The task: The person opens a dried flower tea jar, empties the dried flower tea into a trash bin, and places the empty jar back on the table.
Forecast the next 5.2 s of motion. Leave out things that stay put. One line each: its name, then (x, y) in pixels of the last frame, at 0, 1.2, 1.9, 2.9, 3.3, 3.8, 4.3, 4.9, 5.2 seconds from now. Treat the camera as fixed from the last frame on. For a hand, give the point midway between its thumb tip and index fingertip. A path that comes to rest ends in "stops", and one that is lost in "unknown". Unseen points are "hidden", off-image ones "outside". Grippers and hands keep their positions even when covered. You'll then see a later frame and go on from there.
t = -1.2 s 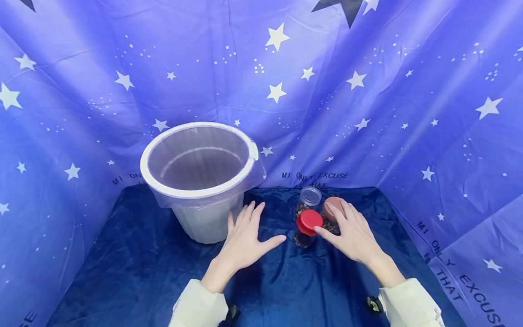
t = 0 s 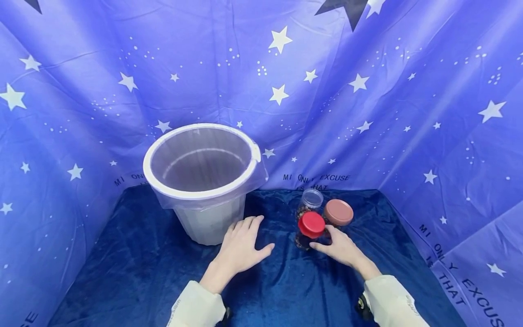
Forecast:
red jar lid: (312, 223) (306, 220) (290, 221) (276, 230) (274, 232) (275, 234) (274, 227) (271, 231) (272, 231)
clear jar of dark dried flower tea: (306, 237) (307, 235) (301, 231) (288, 239) stops
left hand: (274, 231) (270, 229) (280, 231) (284, 229) (284, 230) (289, 232) (287, 225) (284, 229) (284, 228)
right hand: (323, 237) (312, 234) (305, 234) (289, 243) stops

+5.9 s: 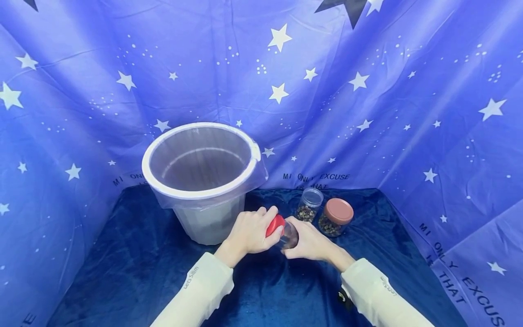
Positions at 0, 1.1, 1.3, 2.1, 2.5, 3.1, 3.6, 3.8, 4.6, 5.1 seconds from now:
red jar lid: (274, 226) (272, 220) (271, 220) (281, 226) (281, 229) (282, 238) (279, 230) (278, 228) (272, 237) (278, 233)
clear jar of dark dried flower tea: (288, 235) (286, 230) (286, 230) (298, 232) (299, 235) (296, 243) (291, 239) (290, 238) (287, 238) (293, 237)
left hand: (284, 221) (279, 213) (277, 213) (292, 225) (295, 229) (293, 236) (288, 225) (286, 222) (277, 225) (285, 221)
right hand: (289, 243) (290, 235) (291, 234) (298, 235) (299, 237) (296, 245) (292, 242) (292, 242) (292, 240) (296, 238)

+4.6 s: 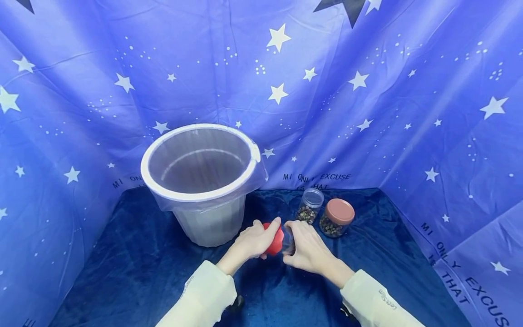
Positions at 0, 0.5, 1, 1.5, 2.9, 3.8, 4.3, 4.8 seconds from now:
left hand: (277, 227) (286, 222) (293, 238) (288, 245) (290, 236) (284, 229) (289, 237) (285, 241)

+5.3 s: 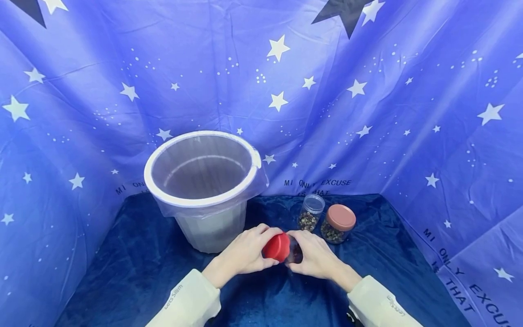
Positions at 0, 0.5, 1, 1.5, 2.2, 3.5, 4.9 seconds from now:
red jar lid: (276, 247) (275, 244) (276, 246) (275, 245) (269, 235) (263, 225) (249, 255)
clear jar of dark dried flower tea: (294, 250) (292, 250) (293, 250) (293, 249) (295, 242) (307, 232) (309, 227)
left hand: (286, 247) (285, 244) (284, 245) (283, 241) (276, 232) (271, 221) (256, 258)
right hand: (293, 251) (293, 250) (294, 250) (294, 249) (302, 245) (314, 235) (317, 231)

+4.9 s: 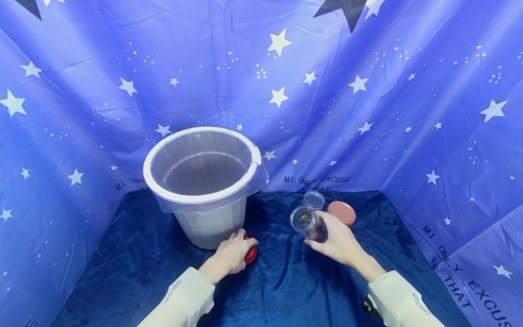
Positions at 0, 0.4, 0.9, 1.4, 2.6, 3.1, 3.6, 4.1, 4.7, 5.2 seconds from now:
red jar lid: (249, 252) (245, 257) (243, 263) (241, 266) (239, 264) (237, 264) stops
clear jar of dark dried flower tea: (309, 224) (308, 224) (309, 225) (309, 226) (307, 225) (309, 224) (309, 224) (311, 221) (316, 204) (315, 194)
left hand: (256, 255) (251, 259) (249, 264) (249, 267) (248, 266) (250, 256) (259, 248) (261, 235) (250, 222) (216, 186)
right hand: (317, 228) (316, 228) (316, 230) (316, 230) (314, 229) (316, 229) (315, 229) (317, 226) (323, 208) (320, 198)

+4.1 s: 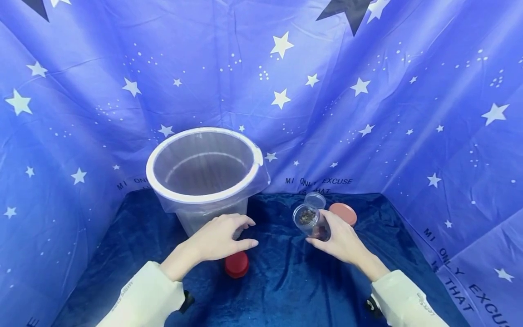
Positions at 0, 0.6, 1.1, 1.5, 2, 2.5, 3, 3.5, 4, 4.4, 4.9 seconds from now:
clear jar of dark dried flower tea: (312, 223) (317, 205) (316, 195) (312, 192) (310, 189) (307, 188) (303, 176) (295, 157) (290, 147) (280, 138) (272, 138)
left hand: (262, 236) (252, 223) (219, 187) (187, 159) (166, 147) (153, 151) (160, 166) (157, 167) stops
right hand: (318, 228) (324, 209) (321, 199) (318, 198) (316, 193) (315, 191) (309, 184) (305, 164) (299, 148) (294, 141) (284, 138)

